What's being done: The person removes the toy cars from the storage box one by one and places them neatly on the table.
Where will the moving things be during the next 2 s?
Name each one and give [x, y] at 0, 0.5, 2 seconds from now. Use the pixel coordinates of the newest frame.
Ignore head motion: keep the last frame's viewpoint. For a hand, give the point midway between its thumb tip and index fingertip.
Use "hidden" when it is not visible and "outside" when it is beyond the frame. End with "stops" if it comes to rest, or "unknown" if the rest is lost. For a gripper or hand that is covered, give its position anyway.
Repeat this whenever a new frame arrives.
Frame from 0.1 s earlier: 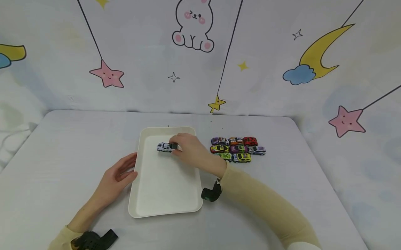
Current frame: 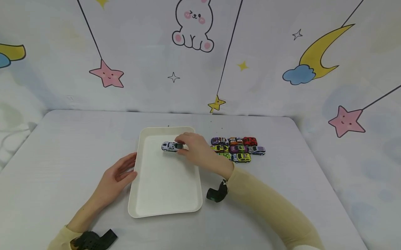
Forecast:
white and black toy car: [172, 147] [196, 145] [263, 157]
right hand: [177, 148] [201, 147] [270, 157]

